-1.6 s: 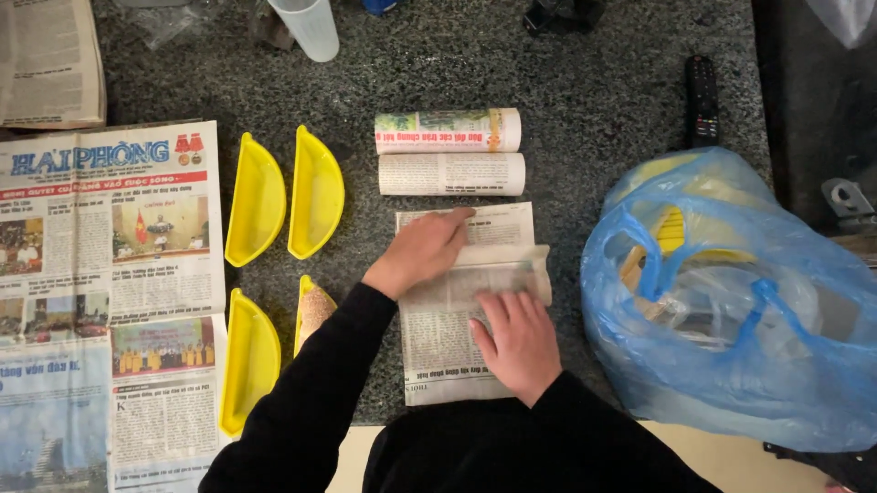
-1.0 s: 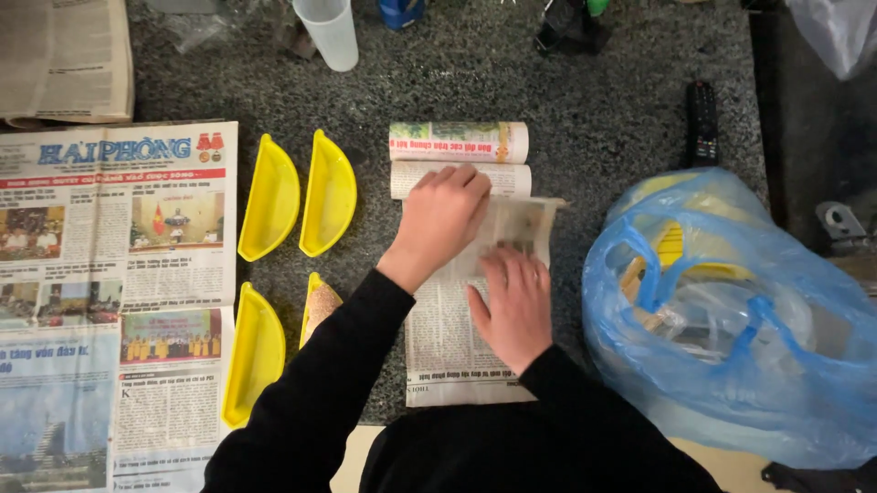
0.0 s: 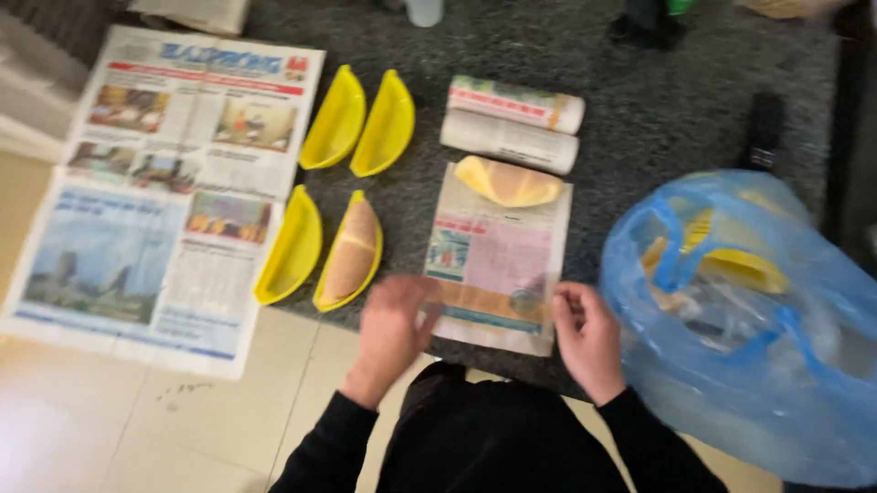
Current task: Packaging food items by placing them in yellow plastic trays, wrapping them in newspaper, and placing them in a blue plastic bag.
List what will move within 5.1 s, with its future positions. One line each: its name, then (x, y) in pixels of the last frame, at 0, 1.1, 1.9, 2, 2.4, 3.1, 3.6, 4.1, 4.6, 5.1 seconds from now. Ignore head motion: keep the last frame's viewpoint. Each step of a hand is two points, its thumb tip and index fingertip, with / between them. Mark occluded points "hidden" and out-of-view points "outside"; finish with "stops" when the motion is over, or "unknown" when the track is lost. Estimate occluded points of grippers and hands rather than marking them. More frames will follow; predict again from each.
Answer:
yellow plastic tray: (290, 249) (491, 248) (491, 255) (491, 255) (491, 255) (491, 255) (481, 256) (469, 262) stops
tan wedge-shaped food piece: (508, 182) (508, 182) (510, 194) (509, 194) (513, 183) (497, 253) (483, 250) (470, 254) stops
left hand: (437, 311)/(432, 291) (456, 263)/(460, 267) (497, 218)/(521, 179) (495, 220)/(520, 180) (493, 207)/(535, 148) (484, 281)/(524, 230) (444, 276)/(454, 200) (451, 268)/(462, 204) (501, 293)/(527, 247) (504, 283)/(520, 250)
right hand: (557, 299)/(557, 290) (596, 262)/(572, 298) (583, 249)/(588, 236) (583, 249)/(587, 236) (591, 251)/(593, 238) (561, 248)/(567, 233) (497, 285)/(518, 227) (479, 280)/(490, 244) (530, 251)/(529, 253) (529, 258)/(528, 263)

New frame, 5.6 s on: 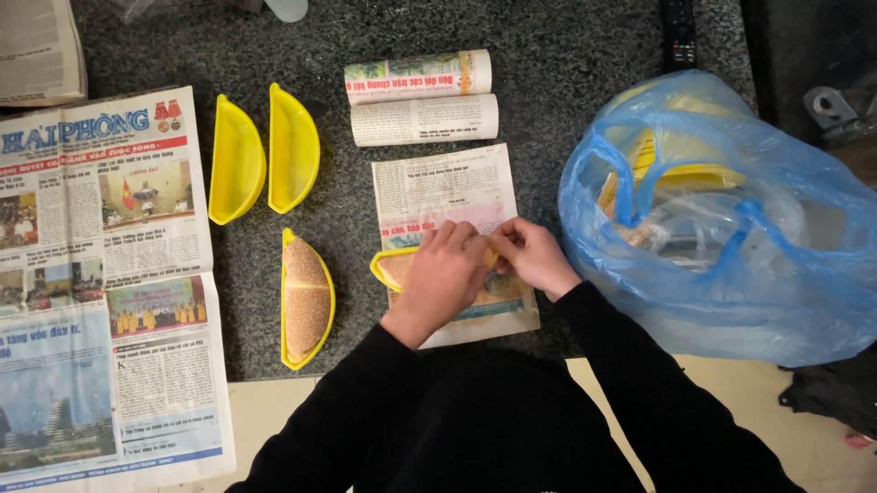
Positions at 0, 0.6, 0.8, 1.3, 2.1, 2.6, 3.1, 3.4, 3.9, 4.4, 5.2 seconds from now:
newspaper sheet with red headline: (418, 77) (418, 77) (418, 77) (418, 77) (418, 77) (418, 77) (421, 79) (427, 79) (438, 135) (444, 184) (450, 210)
yellow plastic tray: (436, 266) (437, 269) (437, 269) (442, 269) (232, 296) (236, 308) stops
tan wedge-shaped food piece: (436, 264) (438, 267) (438, 267) (443, 267) (233, 296) hidden hidden hidden (240, 310) stops
left hand: (482, 270)/(482, 250) (387, 284)/(380, 249) (396, 288)/(381, 262) (426, 298)/(405, 241) (266, 320)/(181, 285) (243, 234)/(244, 261) (424, 94)/(440, 36) (425, 104)/(445, 43) (429, 144)/(469, 95) (443, 186)/(470, 158) (443, 199)/(441, 163)
right hand: (493, 236)/(491, 238) (481, 279)/(478, 238) (466, 285)/(467, 241) (467, 285)/(470, 232) (456, 229)/(454, 226) (480, 220)/(484, 210) (468, 233)/(473, 209) (468, 235)/(473, 210) (463, 239)/(470, 218) (464, 252)/(472, 239) (453, 243)/(456, 217)

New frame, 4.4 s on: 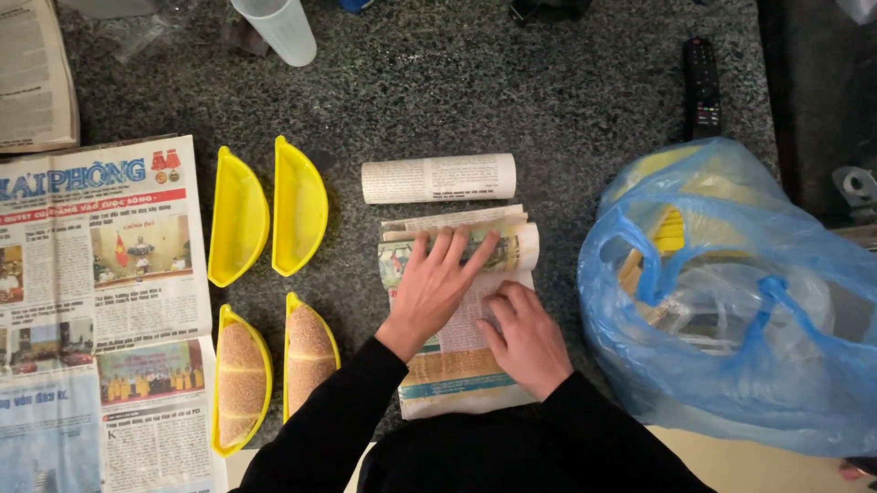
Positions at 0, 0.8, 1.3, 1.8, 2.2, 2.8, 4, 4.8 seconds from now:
newspaper sheet with red headline: (459, 251) (464, 276) (461, 221) (477, 322) (466, 318) stops
yellow plastic tray: (299, 207) (299, 207) (299, 207) (299, 207) (299, 207) (293, 196) (477, 341) (477, 341)
tan wedge-shaped food piece: hidden hidden hidden (456, 238) (456, 238) (456, 238) (463, 238) (482, 306)
left hand: (460, 260)/(491, 237) (460, 275)/(460, 240) (446, 182)/(442, 186) (467, 420)/(457, 428) (393, 360)/(385, 354) (312, 230)/(310, 229) (461, 267)/(469, 210) (470, 331)/(497, 262)
right hand: (479, 323)/(487, 308) (471, 323)/(475, 296) (447, 284)/(457, 257) (587, 329)/(572, 314) (538, 322)/(529, 309) (537, 310)/(532, 296) (570, 300)/(577, 271) (614, 306)/(621, 277)

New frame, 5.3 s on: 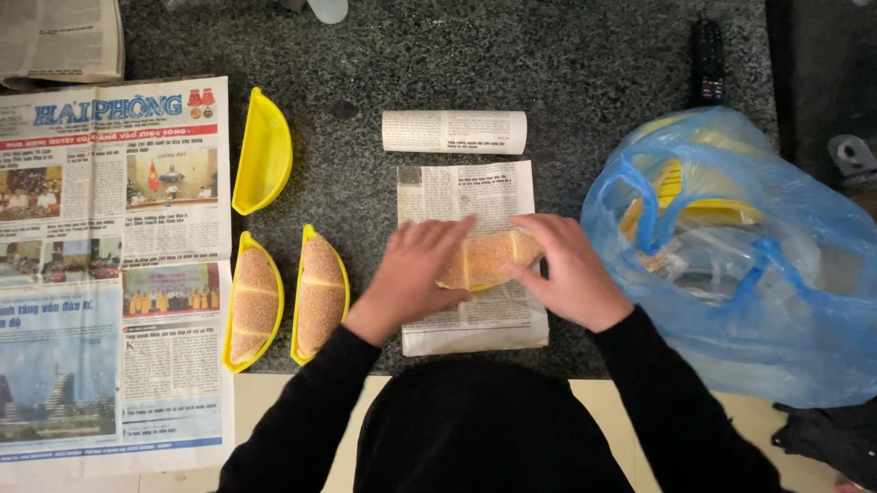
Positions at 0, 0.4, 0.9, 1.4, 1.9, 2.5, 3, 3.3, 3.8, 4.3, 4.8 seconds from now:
yellow plastic tray: (474, 264) (462, 266) (461, 266) (463, 265) (456, 265) (456, 261) (454, 264) (459, 265) (455, 266) (457, 265) (466, 240)
tan wedge-shaped food piece: (480, 257) (462, 259) (461, 260) (463, 260) (456, 261) (455, 260) (454, 263) (460, 263) (454, 263) (457, 264) (464, 239)
left hand: (468, 302)/(478, 217) (442, 283)/(445, 214) (422, 275)/(403, 254) (438, 281)/(412, 223) (422, 287)/(410, 214) (492, 269)/(498, 244) (499, 260)/(501, 256) (475, 268)/(478, 240) (410, 267)/(399, 250) (437, 278)/(430, 234) (452, 276)/(473, 194)
right hand: (505, 273)/(510, 220) (477, 288)/(484, 237) (480, 292)/(483, 233) (484, 292)/(490, 234) (472, 294)/(481, 226) (515, 242)/(513, 247) (516, 241)/(515, 245) (519, 244)/(517, 224) (488, 285)/(495, 239) (483, 290)/(485, 245) (501, 248)/(526, 206)

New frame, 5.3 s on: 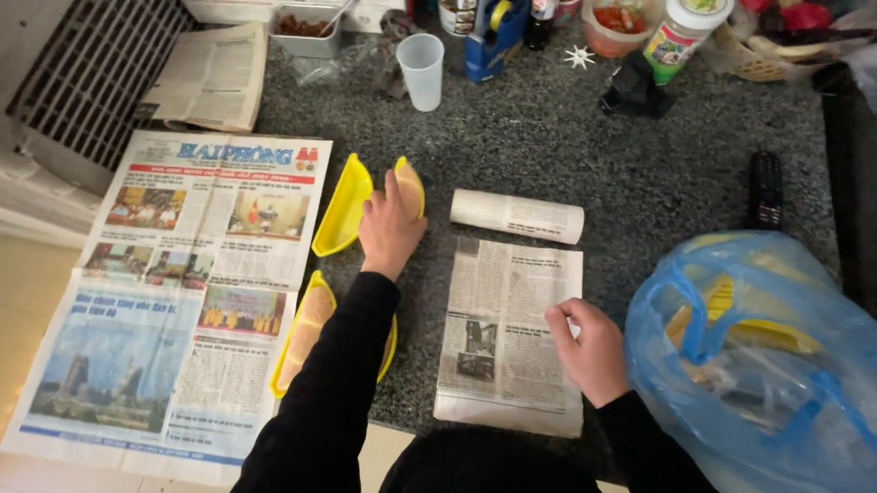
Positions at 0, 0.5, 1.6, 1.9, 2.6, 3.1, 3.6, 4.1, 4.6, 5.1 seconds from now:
newspaper sheet with black text: (517, 215) (517, 215) (520, 270) (523, 273) (518, 272) (518, 273) (518, 285) (519, 284) (530, 248) (512, 337)
left hand: (422, 222)/(389, 172) (508, 237)/(540, 189) (510, 283)/(553, 255) (515, 284)/(555, 260) (512, 279)/(552, 256) (513, 276)/(553, 255) (513, 299)/(534, 277) (514, 274)/(525, 249) (546, 228)/(547, 230) (505, 430)/(509, 410)
right hand: (543, 315)/(549, 324) (538, 335)/(542, 320) (523, 348)/(528, 327) (524, 346)/(529, 325) (523, 348)/(528, 326) (523, 348)/(529, 326) (516, 329)/(530, 294) (510, 342)/(522, 308) (509, 300)/(520, 275) (612, 372)/(602, 362)

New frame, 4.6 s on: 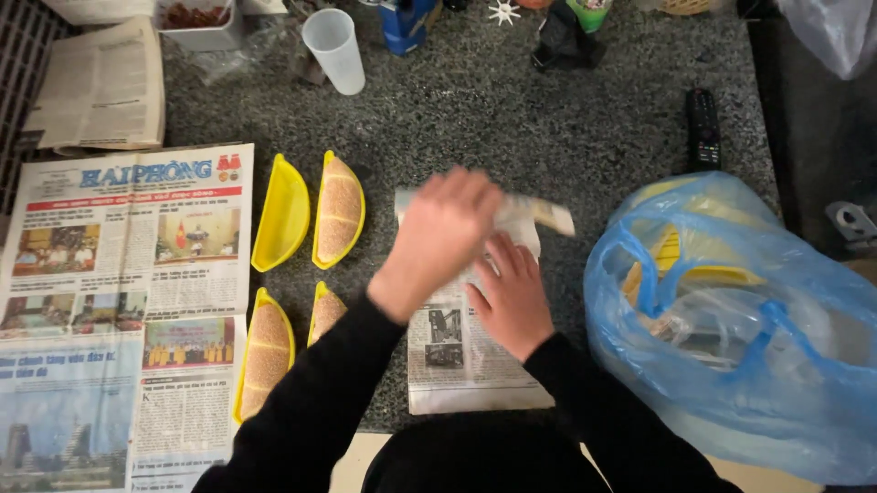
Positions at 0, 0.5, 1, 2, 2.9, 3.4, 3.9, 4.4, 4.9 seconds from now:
newspaper sheet with black text: (480, 226) (477, 318) stops
yellow plastic tray: (281, 214) (281, 214) (285, 210) (486, 320) (479, 322) (479, 322) (476, 326) stops
tan wedge-shaped food piece: hidden (471, 246) (471, 246) (471, 246) (482, 224) (495, 319) (477, 322) stops
left hand: (484, 210)/(486, 211) (478, 416)/(480, 395) (292, 255)/(295, 220) (464, 308)/(471, 288) (475, 256)/(491, 173) (484, 341)/(514, 285) (445, 360)/(437, 282) (439, 344)/(420, 288) (443, 346)/(425, 285)
right hand: (465, 285)/(472, 257) (573, 341)/(563, 331) (523, 317)/(524, 301) (568, 298)/(565, 285) (567, 297)/(567, 283) (578, 286)/(577, 272) (498, 356)/(500, 293) (487, 355)/(486, 296) (489, 346)/(490, 301)

